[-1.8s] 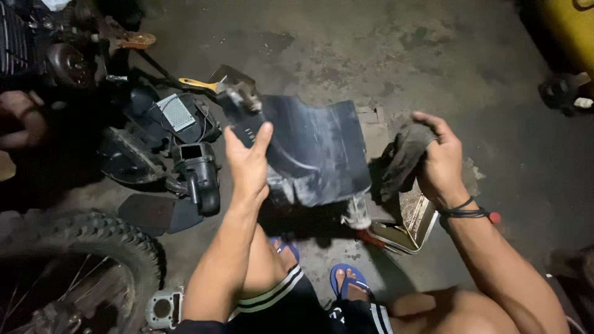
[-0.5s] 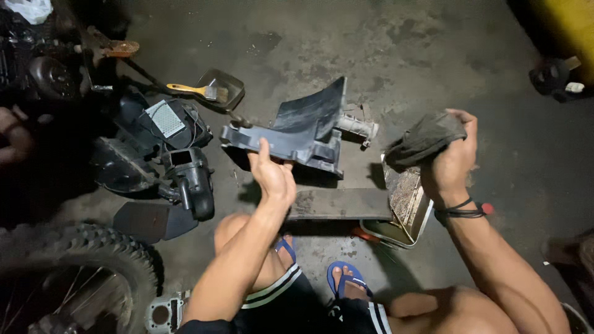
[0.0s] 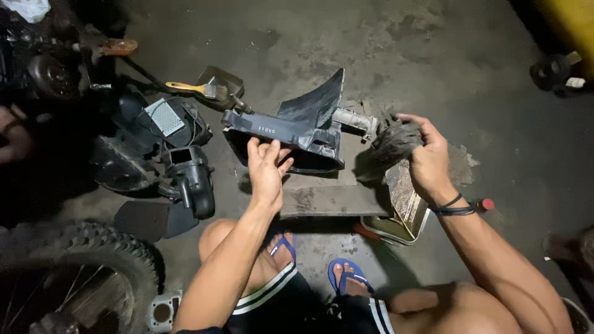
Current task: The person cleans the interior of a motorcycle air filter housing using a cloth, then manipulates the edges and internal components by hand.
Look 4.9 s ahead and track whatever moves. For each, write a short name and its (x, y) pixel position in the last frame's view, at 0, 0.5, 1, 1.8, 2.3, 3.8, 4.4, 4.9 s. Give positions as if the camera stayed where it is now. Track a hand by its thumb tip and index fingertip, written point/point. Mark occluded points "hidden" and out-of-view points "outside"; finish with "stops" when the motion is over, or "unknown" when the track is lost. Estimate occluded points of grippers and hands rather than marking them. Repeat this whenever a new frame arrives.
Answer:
dirty grey cloth: (390, 148) (386, 148) (348, 193) (339, 186) (337, 186) (356, 184) (441, 218) (447, 269)
left hand: (275, 142)/(263, 135) (294, 154)/(277, 145) (341, 182)/(327, 154) (332, 178)/(335, 168) (327, 177)/(327, 170) (355, 194)/(340, 165) (369, 228)/(374, 208) (364, 240)/(371, 221)
right hand: (397, 135)/(403, 113) (387, 161)/(397, 115) (362, 208)/(334, 160) (350, 179)/(346, 156) (345, 180)/(341, 161) (358, 164)/(358, 156) (526, 194)/(528, 190) (455, 251)/(460, 249)

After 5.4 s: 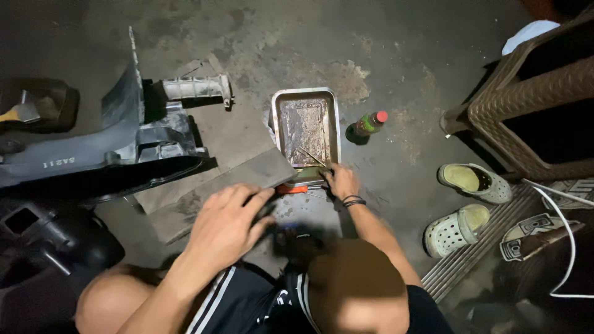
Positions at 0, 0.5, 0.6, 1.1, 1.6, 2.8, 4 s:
black plastic air filter housing: (97, 153) (97, 153) (97, 153) (97, 153) (97, 153) (97, 153) (57, 151)
dirty grey cloth: (329, 178) (327, 177) (326, 177) (326, 176) (342, 189) (185, 134) (204, 141)
left hand: (269, 221)/(268, 195) (295, 227)/(302, 218) (294, 224)/(299, 217) (287, 224)/(295, 211) (292, 230)/(300, 206) (126, 166)/(128, 159) (76, 191)/(40, 178)
right hand: (327, 174)/(328, 169) (328, 175)/(330, 173) (328, 175)/(329, 174) (329, 173)/(330, 170) (349, 172)/(349, 170) (161, 100)/(156, 89) (208, 103)/(211, 98)

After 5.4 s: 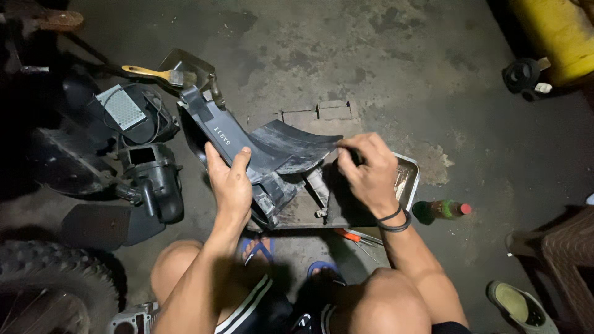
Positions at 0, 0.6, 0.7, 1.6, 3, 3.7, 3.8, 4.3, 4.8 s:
black plastic air filter housing: (252, 156) (254, 155) (254, 155) (256, 154) (256, 154) (257, 150) (257, 148) stops
dirty grey cloth: (340, 184) (340, 183) (327, 188) (341, 189) (322, 189) (321, 191) (330, 186) (326, 191) (323, 191)
left hand: (250, 150)/(226, 136) (253, 147)/(223, 135) (253, 147)/(220, 136) (254, 148)/(218, 136) (256, 148)/(218, 137) (260, 147)/(224, 133) (262, 145)/(225, 133) (269, 140)/(230, 130) (269, 142)/(237, 128)
right hand: (342, 148)/(341, 144) (341, 148)/(339, 146) (328, 159)/(326, 155) (343, 151)/(342, 148) (328, 169)/(326, 163) (329, 171)/(325, 162) (336, 163)/(332, 154) (331, 166)/(324, 159) (328, 170)/(320, 162)

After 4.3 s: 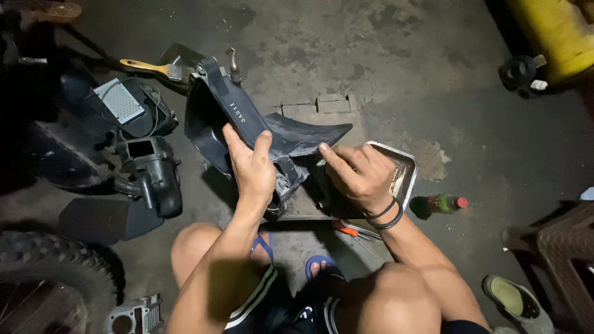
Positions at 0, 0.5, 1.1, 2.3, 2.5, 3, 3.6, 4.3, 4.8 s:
dirty grey cloth: (325, 181) (321, 181) (343, 172) (320, 180) (312, 181) (324, 179) (343, 175) (346, 173) (337, 173)
left hand: (268, 131)/(229, 121) (268, 133)/(236, 119) (263, 139)/(228, 125) (278, 134)/(253, 117) (275, 137)/(256, 122) (272, 138)/(256, 124) (271, 138)/(253, 124) (268, 138)/(250, 125) (260, 146)/(243, 130)
right hand: (329, 156)/(323, 149) (327, 160)/(319, 152) (363, 128)/(362, 122) (313, 149)/(315, 148) (300, 154)/(305, 150) (313, 155)/(318, 152) (332, 149)/(334, 147) (333, 144)/(335, 143) (351, 122)/(349, 122)

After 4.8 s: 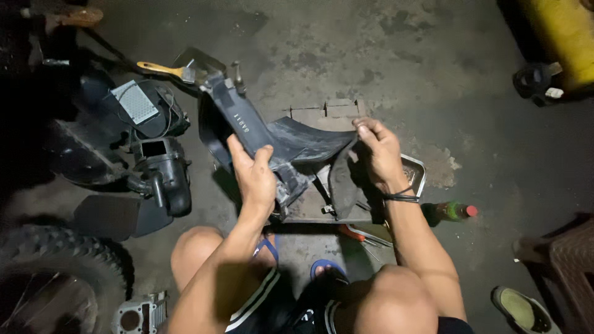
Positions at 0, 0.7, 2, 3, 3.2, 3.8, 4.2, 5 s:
dirty grey cloth: (345, 176) (350, 179) (336, 181) (336, 190) (336, 196) (342, 187) (345, 180) (351, 183)
left hand: (269, 149)/(253, 133) (233, 133)/(238, 136) (214, 136)/(224, 133) (214, 136)/(228, 137) (215, 132)/(230, 135) (219, 132)/(231, 136) (219, 134)/(230, 139) (224, 130)/(237, 132)
right hand: (359, 126)/(358, 126) (365, 138)/(367, 132) (328, 151)/(330, 144) (335, 163)/(331, 162) (330, 176)/(326, 174) (338, 146)/(336, 146) (338, 137)/(336, 134) (353, 151)/(352, 148)

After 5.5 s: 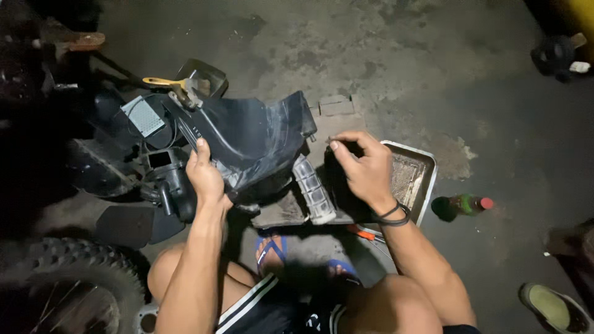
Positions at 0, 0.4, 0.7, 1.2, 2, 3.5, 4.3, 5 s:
black plastic air filter housing: (247, 141) (246, 151) (252, 154) (256, 154) (256, 155) (278, 162) (283, 158) (284, 159)
dirty grey cloth: (338, 176) (318, 175) (329, 183) (336, 186) (336, 185) (343, 198) (340, 198) (345, 177)
left hand: (200, 140)/(212, 140) (201, 146)/(211, 147) (207, 143)/(219, 149) (213, 144)/(225, 149) (214, 146)/(224, 147) (261, 127)/(252, 137) (264, 127)/(256, 139) (267, 126)/(257, 139)
right hand: (336, 142)/(335, 138) (305, 143)/(302, 141) (325, 151)/(325, 151) (323, 158)/(324, 154) (322, 155)/(324, 152) (313, 169)/(315, 169) (315, 179)/(317, 179) (318, 133)/(319, 133)

